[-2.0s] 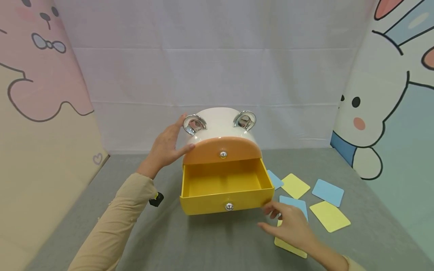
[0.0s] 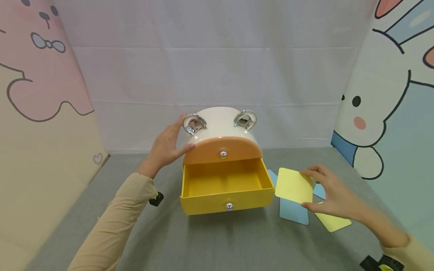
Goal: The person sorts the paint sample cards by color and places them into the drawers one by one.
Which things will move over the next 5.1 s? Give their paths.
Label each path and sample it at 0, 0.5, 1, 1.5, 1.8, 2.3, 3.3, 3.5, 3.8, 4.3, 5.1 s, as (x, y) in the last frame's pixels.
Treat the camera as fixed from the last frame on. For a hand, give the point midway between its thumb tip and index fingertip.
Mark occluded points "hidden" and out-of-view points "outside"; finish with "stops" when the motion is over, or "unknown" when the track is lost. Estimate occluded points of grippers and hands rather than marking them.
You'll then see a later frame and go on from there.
yellow paint sample card: (294, 186) (284, 167) (236, 172) (216, 177) (214, 183) (211, 190) stops
yellow paint sample card: (332, 220) (332, 220) (332, 220) (332, 220) (332, 220) (332, 220) (332, 220) (332, 220) (332, 220) (333, 214) (332, 201)
right hand: (300, 191) (290, 171) (242, 175) (223, 179) (222, 181) (224, 180) (301, 180) (317, 194) (331, 215) (334, 221) (332, 207)

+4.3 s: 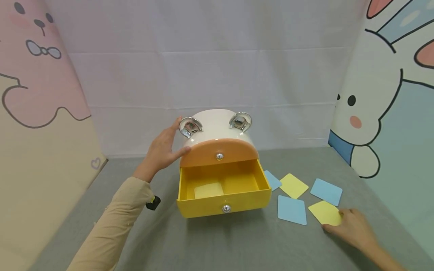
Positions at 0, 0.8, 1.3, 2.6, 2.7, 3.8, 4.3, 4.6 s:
yellow paint sample card: (326, 214) (325, 201) (292, 169) (235, 173) (236, 174) (232, 188) stops
right hand: (332, 221) (329, 207) (298, 176) (240, 176) (240, 178) (251, 172) (276, 169) (289, 177)

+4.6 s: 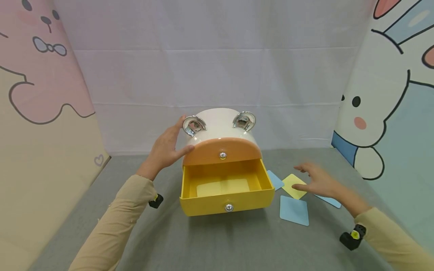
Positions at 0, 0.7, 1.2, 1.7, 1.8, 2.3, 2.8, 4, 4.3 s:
yellow paint sample card: (294, 186) (295, 185) (296, 185) (299, 183) (300, 182) (298, 167) (281, 154) (247, 181) (248, 181)
right hand: (291, 178) (300, 190) (302, 187) (311, 178) (312, 176) (310, 159) (294, 142) (256, 171) (256, 171)

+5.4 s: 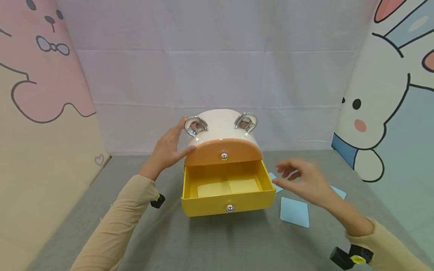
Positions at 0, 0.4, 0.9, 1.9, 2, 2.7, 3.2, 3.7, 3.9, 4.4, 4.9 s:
yellow drawer: (229, 194) (229, 194) (229, 194) (228, 191) (227, 190) (225, 179) (224, 173) stops
right hand: (272, 175) (254, 203) (231, 213) (228, 204) (227, 202) (225, 187) (225, 178) (224, 177) (224, 177) (226, 190) (224, 191)

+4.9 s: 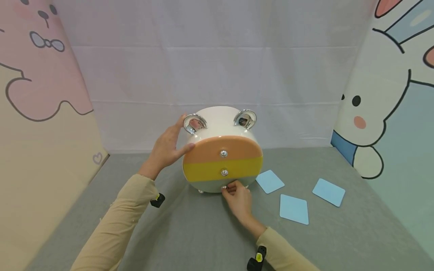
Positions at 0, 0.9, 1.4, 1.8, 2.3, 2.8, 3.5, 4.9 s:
gray-green drawer: (222, 185) (225, 195) (227, 200) (227, 203) stops
right hand: (224, 188) (227, 204) (227, 215) (227, 220) (228, 222) (241, 218) (289, 201) (300, 191)

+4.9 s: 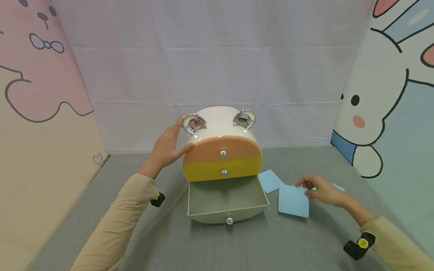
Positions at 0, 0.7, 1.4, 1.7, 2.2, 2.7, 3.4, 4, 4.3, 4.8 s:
blue paint sample card: (294, 201) (280, 178) (235, 192) (228, 196) (221, 202) stops
blue paint sample card: (338, 187) (338, 187) (338, 187) (338, 187) (338, 187) (338, 187) (338, 187) (338, 187) (338, 187) (330, 193)
right hand: (299, 190) (286, 167) (241, 180) (234, 185) (227, 195) (229, 192) (254, 178) (317, 183) (332, 190) (333, 197)

